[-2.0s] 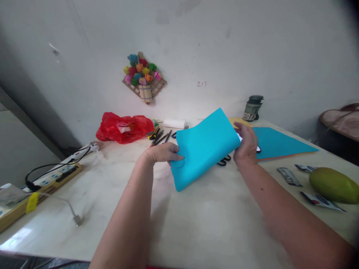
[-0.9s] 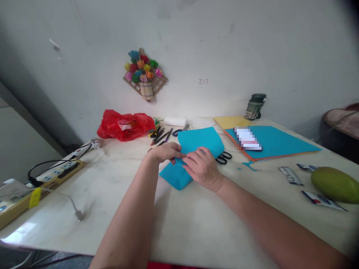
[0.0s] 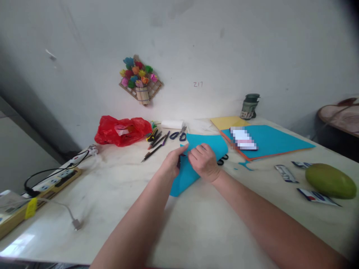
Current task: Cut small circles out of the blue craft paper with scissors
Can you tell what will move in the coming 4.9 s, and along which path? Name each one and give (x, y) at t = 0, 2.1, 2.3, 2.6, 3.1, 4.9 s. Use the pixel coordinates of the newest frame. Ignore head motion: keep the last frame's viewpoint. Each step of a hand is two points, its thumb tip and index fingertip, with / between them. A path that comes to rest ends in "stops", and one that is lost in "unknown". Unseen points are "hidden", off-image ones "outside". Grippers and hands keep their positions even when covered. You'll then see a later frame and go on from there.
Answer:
blue craft paper sheet: (199, 149) (180, 158) (183, 157) (181, 156) (183, 152) hidden
black-handled scissors: (222, 159) (194, 154) (190, 162) (190, 164) (188, 165) (188, 161)
left hand: (188, 146)/(186, 152) (175, 148)/(173, 148) (174, 147)/(172, 148) (172, 148)/(170, 149) (171, 145)/(169, 147) unknown
right hand: (190, 153)/(192, 159) (190, 153)/(193, 159) (186, 161)/(190, 168) (185, 162)/(189, 168) (185, 159)/(186, 171) (185, 155)/(183, 164)

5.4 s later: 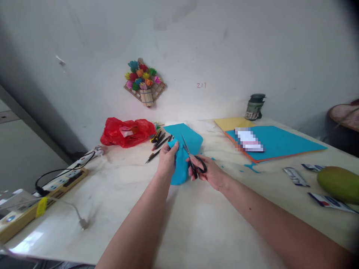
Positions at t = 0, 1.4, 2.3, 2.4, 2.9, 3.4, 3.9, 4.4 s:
blue craft paper sheet: (184, 147) (193, 133) (191, 131) (191, 131) (194, 133) (194, 135) (191, 142) (193, 144)
black-handled scissors: (193, 161) (199, 156) stops
left hand: (179, 142)/(179, 143) (182, 141)/(180, 143) (181, 141)/(180, 142) (181, 141)/(179, 142) (181, 142)/(179, 145) (179, 143)/(177, 145) (176, 144)/(174, 147) (179, 146)/(174, 150)

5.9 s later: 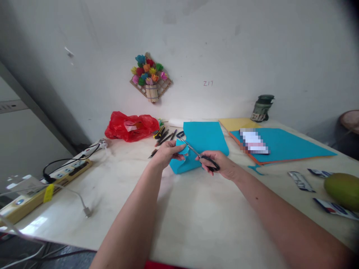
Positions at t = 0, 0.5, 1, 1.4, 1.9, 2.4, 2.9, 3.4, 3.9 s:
small blue paper circle: hidden hidden hidden hidden (178, 148) (168, 147) (159, 154) stops
left hand: (187, 145)/(185, 150) (188, 147)/(183, 150) (187, 147)/(181, 151) (182, 151)/(179, 153) (182, 150)/(179, 150) (169, 145)/(167, 149) (187, 141)/(183, 148) (186, 140)/(184, 144) (188, 141)/(184, 144)

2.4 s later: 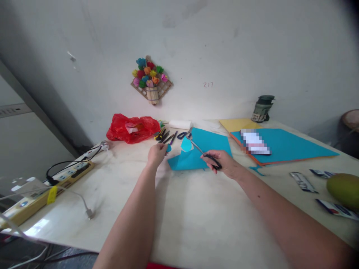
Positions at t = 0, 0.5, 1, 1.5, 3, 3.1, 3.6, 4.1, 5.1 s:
small blue paper circle: (169, 149) (161, 156) stops
left hand: (170, 146)/(168, 150) (188, 143)/(184, 149) (187, 142)/(185, 145) (189, 143)/(185, 146) stops

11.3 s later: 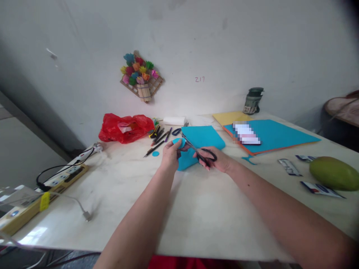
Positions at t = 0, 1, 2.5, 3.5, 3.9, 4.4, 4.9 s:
right hand: (197, 150)/(195, 157) (192, 151)/(196, 157) (189, 156)/(190, 155) (191, 153)/(192, 155) (190, 154)/(191, 156) stops

